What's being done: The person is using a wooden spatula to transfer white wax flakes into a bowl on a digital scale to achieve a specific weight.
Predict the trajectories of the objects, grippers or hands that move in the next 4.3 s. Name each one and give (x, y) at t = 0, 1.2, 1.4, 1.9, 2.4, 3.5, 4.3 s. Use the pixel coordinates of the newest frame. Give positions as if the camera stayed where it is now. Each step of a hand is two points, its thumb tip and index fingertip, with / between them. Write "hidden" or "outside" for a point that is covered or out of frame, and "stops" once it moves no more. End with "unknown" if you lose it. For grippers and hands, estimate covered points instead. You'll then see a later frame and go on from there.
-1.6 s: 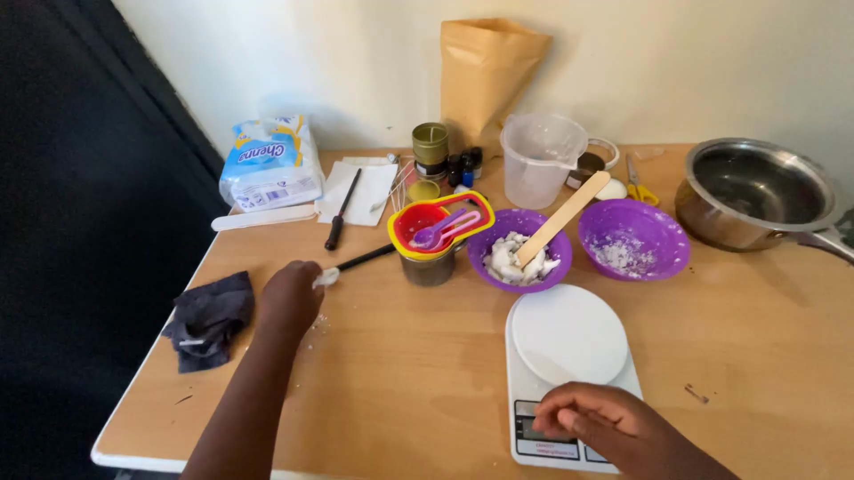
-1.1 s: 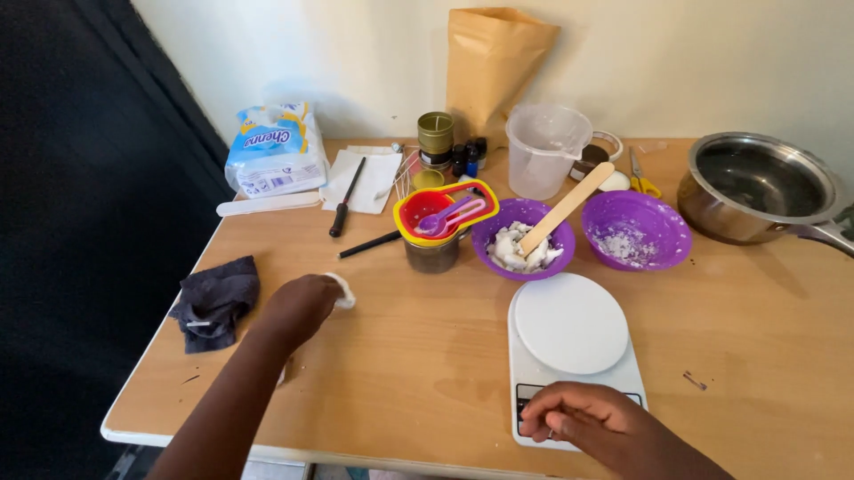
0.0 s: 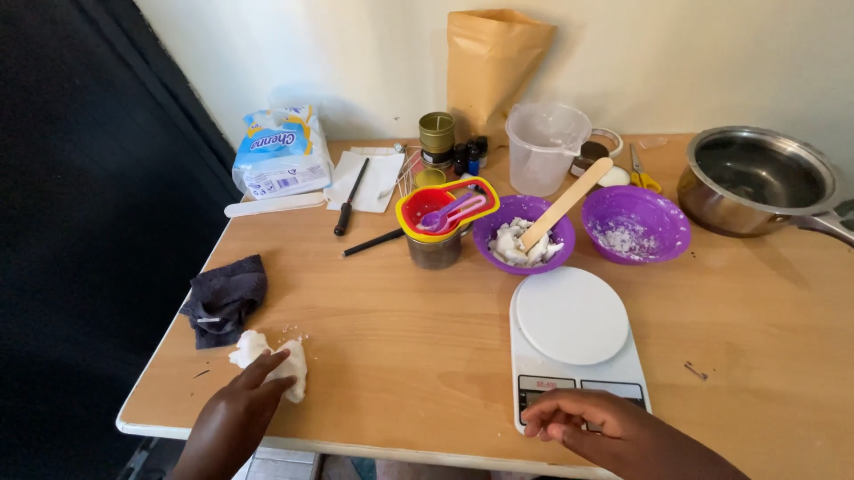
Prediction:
crumpled white tissue: (271, 363) (273, 336) (263, 332) stops
purple bowl with wax flake residue: (634, 224) (634, 224) (634, 224) (634, 224) (634, 224) (648, 211) (646, 203)
left hand: (275, 396)/(290, 385) (325, 354)/(325, 328) (300, 356)/(311, 324) (313, 325)/(313, 312) (478, 285)/(465, 254) (478, 250)/(481, 250) (492, 246)/(490, 276)
right hand: (552, 426)/(525, 423) (589, 416)/(591, 441) (615, 408)/(595, 419) (639, 398)/(638, 429) (670, 297)/(652, 290) (686, 238)/(676, 227) (688, 236)/(682, 219)

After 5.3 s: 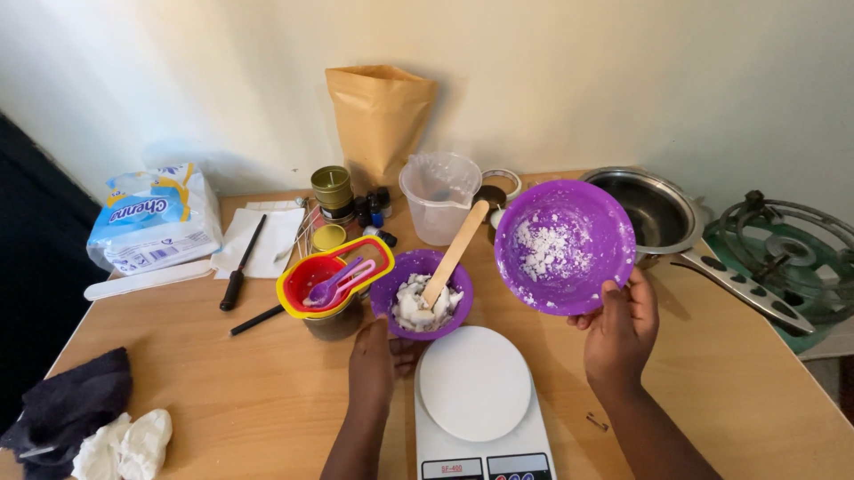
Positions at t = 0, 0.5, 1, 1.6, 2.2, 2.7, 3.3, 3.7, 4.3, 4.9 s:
purple bowl with wax flake residue: (564, 248) (566, 320) (592, 337) (548, 347) (588, 377) (488, 412) (403, 345) (406, 355) (415, 369) (420, 371)
purple bowl with white wax lumps: (420, 296) (419, 298) (419, 298) (421, 296) (435, 361) (438, 470) stops
wooden spatula: (455, 253) (455, 253) (455, 253) (455, 253) (490, 333) (519, 403) (519, 403) (493, 449) outside outside
white digital kitchen scale: (480, 420) (494, 421) (519, 331) (530, 346) stops
left hand: (383, 318)/(397, 321) (451, 442)/(446, 410) (556, 407)/(488, 314) (403, 325)/(361, 322) (405, 380)/(366, 341) (450, 474)/(403, 377) (355, 356)/(355, 314) (356, 365)/(356, 318) (369, 379)/(367, 327) (369, 379)/(354, 324)
right hand: (611, 283)/(613, 261) (616, 351)/(609, 331) (649, 368)/(638, 343) (606, 370)/(593, 343) (651, 400)/(635, 370) (560, 386)/(537, 353) (515, 333)/(528, 302) (495, 368)/(481, 384) (515, 368)/(490, 367) (500, 389)/(479, 394)

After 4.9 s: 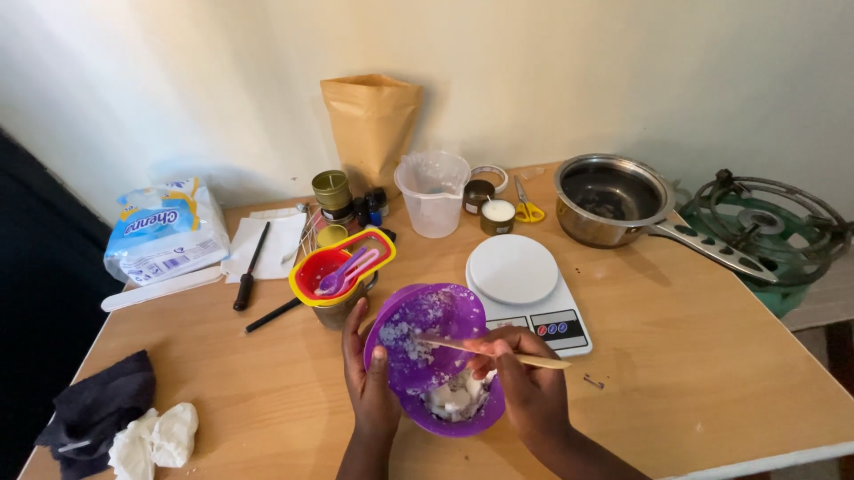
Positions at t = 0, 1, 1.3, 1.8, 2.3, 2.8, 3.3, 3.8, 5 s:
wooden spatula: (494, 352) (463, 377) (453, 383) (484, 369) (492, 360) (475, 374) (497, 354) (475, 370) (429, 404)
left hand: (379, 347)/(360, 305) (388, 352)/(369, 306) (387, 356)/(366, 307) (378, 352)/(349, 309) (375, 356)/(340, 312) (386, 362)/(346, 313) (393, 375)/(347, 317) (408, 385)/(361, 325) (383, 370)/(344, 322)
right hand: (496, 343)/(478, 351) (470, 379)/(459, 383) (454, 392)/(450, 393) (469, 384)/(466, 375) (504, 351)/(490, 357) (497, 362)/(482, 368) (509, 341)/(497, 347) (493, 354)/(483, 352) (473, 385)/(461, 385)

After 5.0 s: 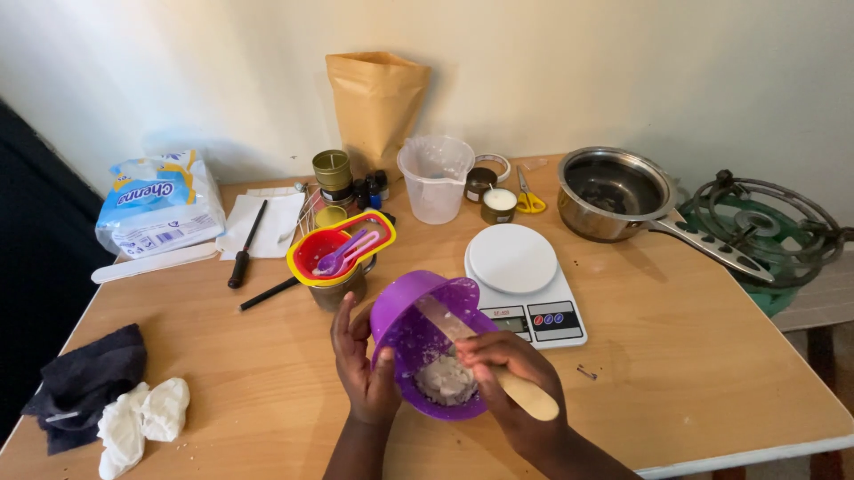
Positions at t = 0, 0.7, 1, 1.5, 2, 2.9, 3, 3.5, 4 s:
wooden spatula: (486, 356) (486, 348) (499, 359) (497, 369) (517, 329) (521, 337) (513, 339) (517, 343) (497, 348)
left hand: (386, 348)/(348, 299) (392, 353)/(351, 299) (391, 352)/(357, 297) (393, 354)/(355, 296) (390, 360)/(344, 306) (402, 373)/(352, 316) (402, 371)/(351, 316) (398, 366)/(351, 313) (395, 362)/(346, 310)
right hand: (478, 366)/(466, 365) (487, 343)/(468, 340) (503, 375)/(487, 366) (494, 383)/(488, 375) (519, 326)/(509, 330) (519, 329)/(511, 336) (513, 329)/(508, 339) (521, 334)/(515, 342) (499, 342)/(500, 351)

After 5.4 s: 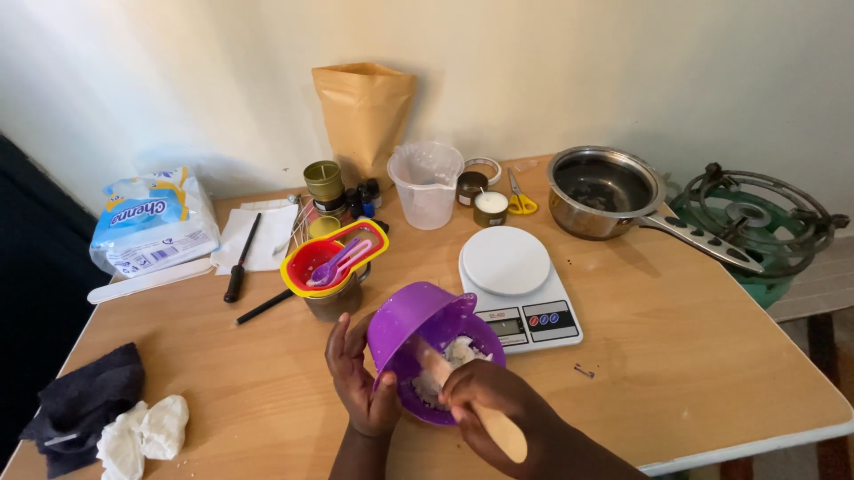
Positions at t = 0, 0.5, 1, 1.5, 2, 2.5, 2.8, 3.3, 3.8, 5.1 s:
purple bowl with wax flake residue: (416, 328) (418, 328) (414, 326) (410, 324) (406, 323) (411, 327) (422, 329) (403, 323) (398, 318) (339, 329)
wooden spatula: (467, 397) (495, 349) (491, 373) (495, 394) (522, 325) (480, 379) (462, 387) (515, 349) (517, 341) (507, 346)
left hand: (388, 372)/(345, 318) (395, 376)/(347, 321) (389, 373)/(342, 318) (382, 370)/(337, 319) (378, 370)/(339, 317) (367, 370)/(337, 314) (381, 374)/(350, 316) (380, 382)/(335, 330) (366, 375)/(327, 325) (305, 366)/(320, 340)
right hand: (457, 407)/(451, 415) (484, 351)/(476, 347) (488, 366)/(483, 375) (494, 407)/(488, 406) (565, 327)/(531, 331) (475, 389)/(473, 393) (451, 402)/(453, 401) (526, 323)/(514, 350) (528, 330)/(511, 344) (487, 376)/(478, 369)

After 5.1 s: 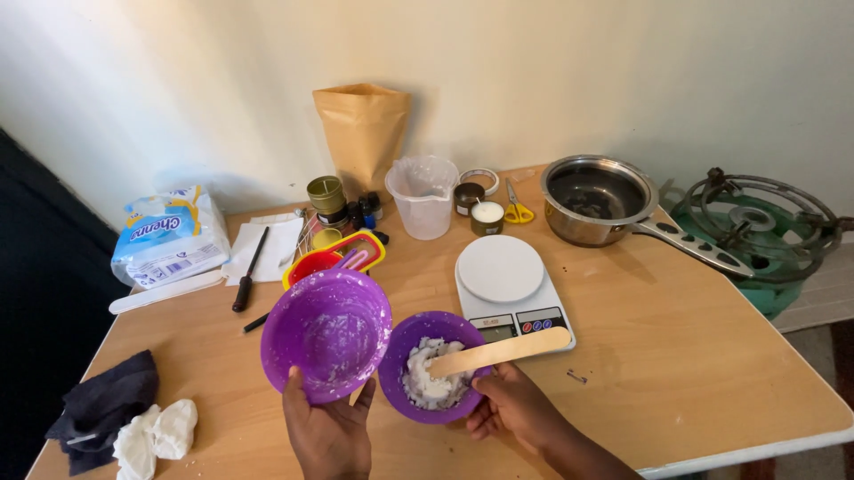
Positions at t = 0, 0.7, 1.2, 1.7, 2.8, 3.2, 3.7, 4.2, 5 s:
purple bowl with wax flake residue: (327, 335) (275, 372) (345, 353) (400, 334) (342, 366) (352, 368) (349, 364) (382, 366) (474, 367)
purple bowl with white wax lumps: (435, 368) (413, 292) (404, 282) (400, 266) stops
wooden spatula: (499, 352) (457, 314) (452, 318) (471, 299) (440, 288) stops
white digital kitchen scale: (511, 296) (511, 296) (511, 296) (511, 296) (511, 297) (509, 305) (494, 367) (480, 398) (480, 398)
left hand: (292, 369)/(310, 345) (240, 419)/(248, 384) (289, 386)/(316, 353) (362, 358)/(382, 337) (317, 407)/(318, 378) (321, 398)/(326, 382) (316, 394)/(326, 375) (337, 384)/(351, 363) (376, 355)/(379, 357)
right hand: (475, 381)/(468, 374) (415, 323)/(408, 309) (414, 332)/(415, 311) (395, 355)/(393, 333) (513, 252)/(524, 234) (508, 237)/(504, 238) (501, 286)/(487, 289) (511, 324)/(490, 328) (526, 355)/(504, 343)

